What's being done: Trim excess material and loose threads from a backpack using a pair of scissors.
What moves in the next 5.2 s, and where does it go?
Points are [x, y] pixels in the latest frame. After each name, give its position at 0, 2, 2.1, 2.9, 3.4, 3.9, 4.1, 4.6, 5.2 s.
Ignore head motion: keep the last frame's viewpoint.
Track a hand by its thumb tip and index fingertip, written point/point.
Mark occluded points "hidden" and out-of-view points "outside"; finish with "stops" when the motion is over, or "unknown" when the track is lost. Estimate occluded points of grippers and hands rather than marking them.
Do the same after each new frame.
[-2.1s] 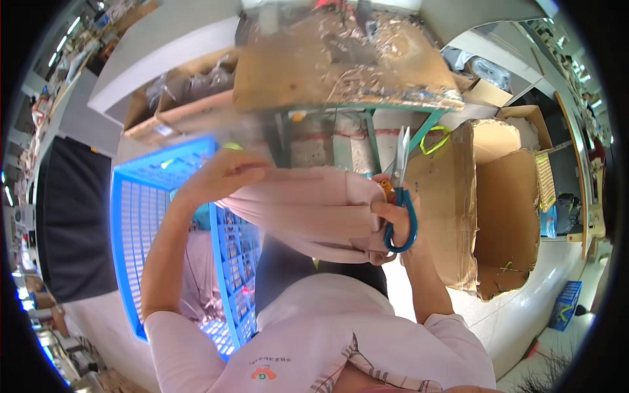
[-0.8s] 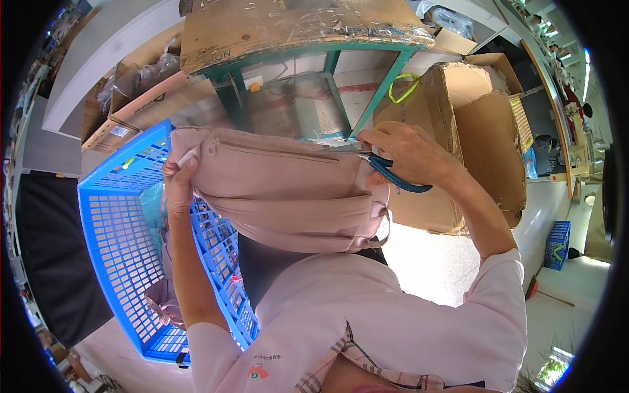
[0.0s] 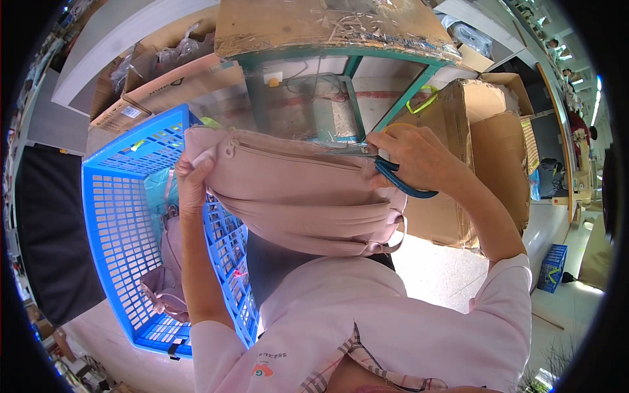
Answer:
scissors with teal and orange handles: [379, 161] [321, 182] [320, 183] [288, 213] [293, 225] [293, 237] [282, 237] [272, 236] [274, 239]
pink backpack: [297, 192] [270, 217] [270, 218] [261, 241] [259, 252] [262, 260] stops
left hand: [211, 162]/[208, 142] [195, 216]/[185, 197] [195, 217]/[185, 197] [196, 248]/[182, 236] [199, 263]/[187, 252] [207, 274]/[194, 268] [209, 275]/[196, 273] [214, 277]/[200, 276] unknown
right hand: [375, 183]/[378, 145] [322, 210]/[316, 167] [321, 212]/[316, 168] [289, 243]/[295, 203] [295, 257]/[304, 212] [294, 265]/[304, 227] [287, 270]/[290, 226] [278, 264]/[273, 220] [279, 269]/[280, 228]

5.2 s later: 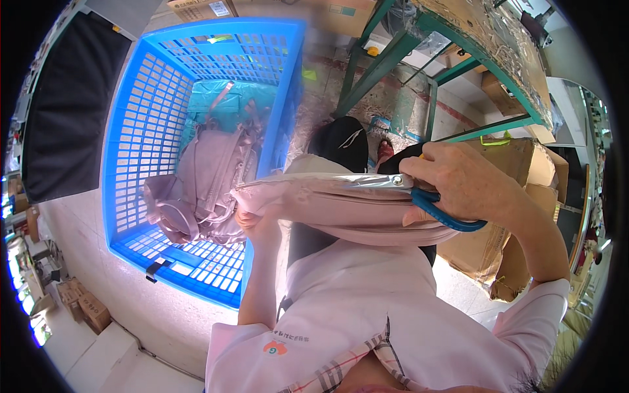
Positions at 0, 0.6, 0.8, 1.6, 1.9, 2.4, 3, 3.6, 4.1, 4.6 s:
scissors with teal and orange handles: [413, 188] [399, 182] [399, 184] [389, 184] [388, 187] [377, 192] [377, 191] [366, 187] [367, 186] [354, 188]
pink backpack: [348, 206] [350, 207] [349, 209] [345, 213] [347, 215] [349, 219] [346, 219] [349, 221] [349, 220] [351, 225]
right hand: [407, 220]/[418, 179] [394, 213]/[408, 172] [397, 213]/[409, 172] [385, 213]/[395, 171] [389, 217]/[398, 175] [379, 233]/[379, 178] [378, 216]/[393, 180] [366, 220]/[370, 172] [367, 213]/[381, 174] [352, 215]/[360, 172]

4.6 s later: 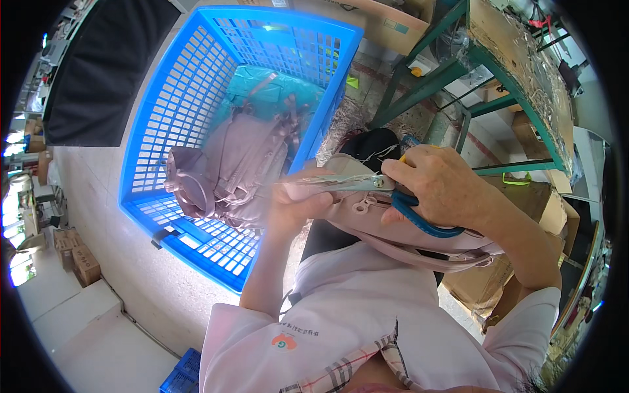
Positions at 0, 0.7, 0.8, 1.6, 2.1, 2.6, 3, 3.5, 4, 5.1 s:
scissors with teal and orange handles: [393, 190] [382, 188] [377, 188] [380, 191] [370, 188] [404, 167] [406, 193] [387, 190] [388, 188] [411, 180]
pink backpack: [381, 225] [385, 230] [384, 229] [382, 231] [384, 236] [386, 221] [392, 229] [396, 243] [394, 242] [394, 219]
left hand: [329, 198]/[327, 171] [318, 194]/[315, 172] [320, 196]/[317, 174] [323, 194]/[322, 176] [331, 195]/[327, 176] [321, 187]/[315, 164] [322, 186]/[319, 169] [344, 199]/[335, 178] [347, 196]/[339, 173] [326, 172]/[322, 163]
right hand: [388, 214]/[401, 176] [377, 215]/[391, 176] [372, 215]/[384, 173] [376, 219]/[389, 181] [366, 223]/[383, 179] [385, 213]/[386, 169] [392, 233]/[393, 174] [382, 242]/[388, 174] [387, 231]/[403, 181] [402, 217]/[411, 176]

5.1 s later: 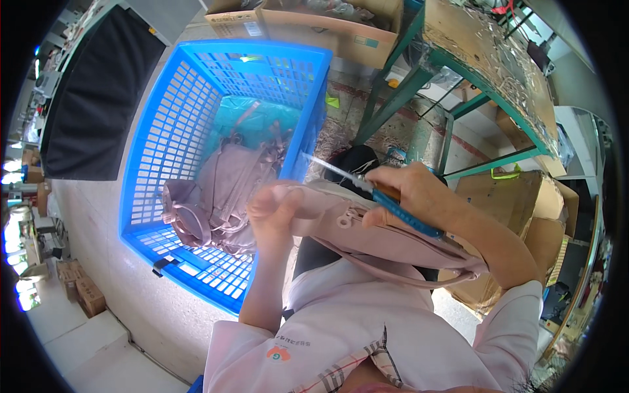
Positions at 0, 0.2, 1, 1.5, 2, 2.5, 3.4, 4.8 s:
scissors with teal and orange handles: [376, 193] [434, 163] [483, 172] [489, 133] [500, 139] [408, 182] [544, 178] [554, 148]
pink backpack: [366, 231] [374, 226] [336, 165] [332, 174] [333, 175] [327, 125] [453, 148] [498, 104]
left hand: [296, 195]/[293, 187] [273, 190]/[273, 189] [190, 195]/[196, 184] [175, 191]/[185, 177] [183, 190]/[193, 174] [230, 237]/[225, 228] [378, 50]/[376, 42] [469, 10]/[453, 1]
right hand: [370, 228]/[378, 189] [420, 194]/[422, 156] [463, 177]/[478, 153] [472, 149]/[472, 114] [481, 152]/[480, 121] [381, 242]/[383, 141] [528, 203]/[525, 154] [546, 159]/[543, 128]

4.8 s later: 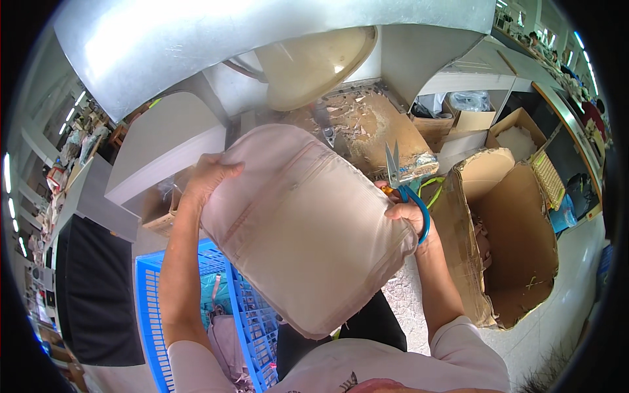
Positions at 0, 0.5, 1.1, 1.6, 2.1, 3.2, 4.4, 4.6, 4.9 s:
scissors with teal and orange handles: [401, 191] [406, 196] [410, 197] [367, 238] [368, 199] [360, 193] [354, 248] [364, 242] [375, 251]
pink backpack: [307, 228] [310, 230] [268, 224] [267, 229] [257, 234] [274, 247] [269, 275] [276, 285] [287, 280]
left hand: [243, 168]/[237, 164] [240, 175]/[235, 168] [187, 187]/[195, 186] [180, 197]/[189, 194] [155, 211]/[169, 207] [177, 251]/[175, 242] [215, 318]/[209, 289] [201, 331]/[208, 301] [195, 267]/[199, 264]
right hand: [393, 216]/[378, 185] [394, 218]/[384, 190] [396, 201]/[400, 180] [350, 240]/[356, 228] [343, 206]/[350, 192] [329, 211]/[338, 195] [333, 265]/[341, 233] [345, 263]/[344, 235] [355, 276]/[346, 247]

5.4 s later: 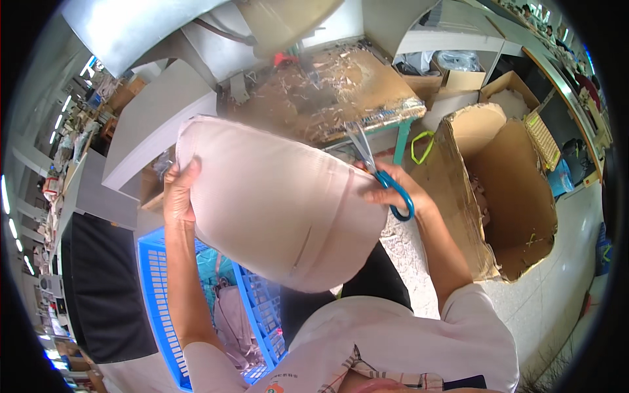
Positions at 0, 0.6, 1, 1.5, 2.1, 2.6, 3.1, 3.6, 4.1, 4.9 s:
scissors with teal and orange handles: [379, 176] [378, 118] [377, 109] [381, 109] [363, 100] [527, 159] [543, 191] [464, 237] [469, 257] [450, 260]
pink backpack: [280, 201] [292, 161] [291, 156] [295, 152] [286, 159] [402, 174] [514, 216] hidden hidden hidden
left hand: [203, 162]/[203, 152] [211, 108]/[212, 110] [214, 104]/[214, 106] [219, 101]/[219, 103] [206, 119]/[209, 120] [284, 221]/[283, 205] [249, 328]/[246, 326] [262, 348]/[266, 347] [248, 333]/[251, 334] [279, 356]/[282, 357]
right hand: [359, 196]/[353, 165] [358, 134]/[361, 118] [359, 125]/[361, 111] [364, 124]/[366, 110] [346, 118]/[347, 104] [481, 161]/[482, 130] [522, 198]/[528, 183] [461, 244]/[458, 224] [462, 262]/[462, 242] [445, 268]/[444, 249]

